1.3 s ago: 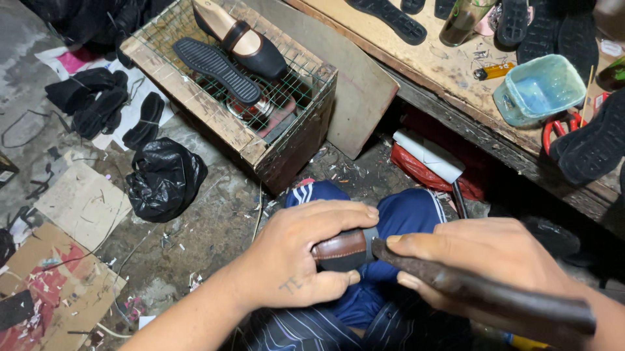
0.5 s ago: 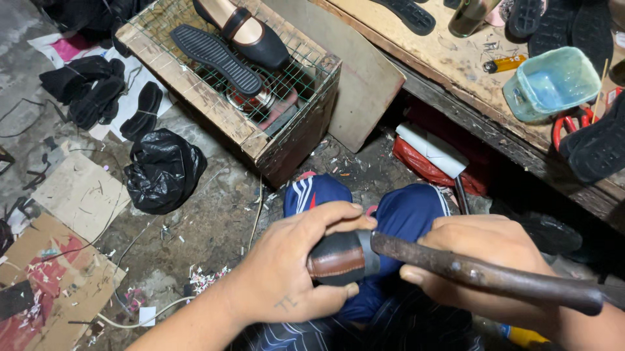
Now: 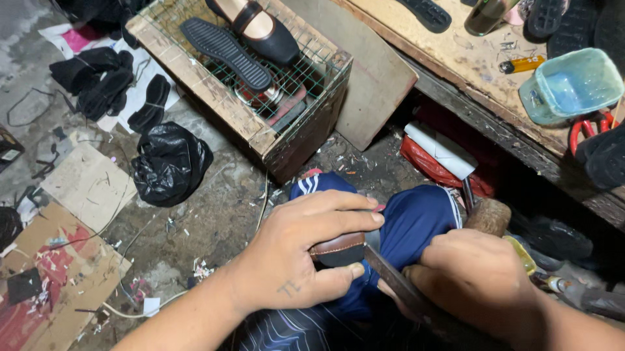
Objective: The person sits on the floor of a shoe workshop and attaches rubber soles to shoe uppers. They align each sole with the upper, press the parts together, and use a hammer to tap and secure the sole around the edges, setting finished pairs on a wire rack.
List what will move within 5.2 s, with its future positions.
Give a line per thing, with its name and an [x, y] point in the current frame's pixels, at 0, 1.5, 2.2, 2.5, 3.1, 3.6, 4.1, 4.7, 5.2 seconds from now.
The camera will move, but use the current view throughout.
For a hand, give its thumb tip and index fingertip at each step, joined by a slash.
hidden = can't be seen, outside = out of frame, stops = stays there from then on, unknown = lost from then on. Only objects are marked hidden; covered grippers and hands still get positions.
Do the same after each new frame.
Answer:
black shoe with brown trim on a wooden last: [340, 248] [372, 216] [376, 213] [375, 209] [337, 201] [337, 197] [340, 197] [336, 189] [337, 193]
cobbler's hammer with long metal head: [415, 297] [442, 291] [450, 279] [440, 274] [434, 272] [413, 277] [417, 269] [404, 265] [425, 230]
left hand: [354, 271]/[374, 216] [361, 213]/[384, 211] [363, 220]/[385, 212] [366, 219]/[387, 210] [323, 230]/[347, 209] [323, 225]/[340, 203] [325, 225]/[343, 205] [323, 218]/[341, 199] [321, 217]/[344, 201]
right hand: [404, 295]/[421, 286] [408, 280]/[426, 284] [414, 277]/[421, 278] [410, 272]/[417, 272] [401, 279]/[401, 260] [368, 270]/[385, 262] [375, 272]/[393, 260] [364, 259]/[381, 252] [376, 245]/[390, 241]

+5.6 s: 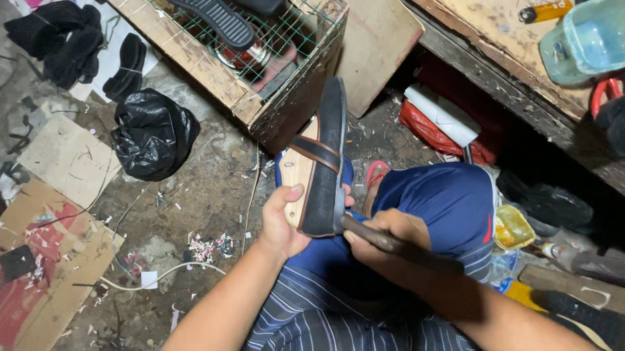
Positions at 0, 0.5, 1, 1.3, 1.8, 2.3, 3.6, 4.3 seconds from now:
black shoe with brown trim on a wooden last: [320, 164] [377, 163] [395, 163] [400, 161] [395, 159] [398, 162] [320, 209] [328, 213]
cobbler's hammer with long metal head: [400, 248] [464, 215] [446, 269] [422, 267] [445, 254] [453, 239] [377, 189] [380, 185]
left hand: [298, 187]/[336, 172] [351, 197]/[369, 182] [367, 148]/[391, 157] [368, 148]/[388, 162] [364, 148]/[380, 164] [364, 152]/[375, 169] [319, 152]/[277, 135] [327, 149]/[285, 130]
right hand: [356, 232]/[375, 229] [403, 246]/[417, 190] [405, 252]/[415, 230] [396, 250]/[403, 236] [401, 241]/[418, 232] [402, 231]/[413, 215] [350, 219]/[353, 219] [353, 218]/[367, 209]

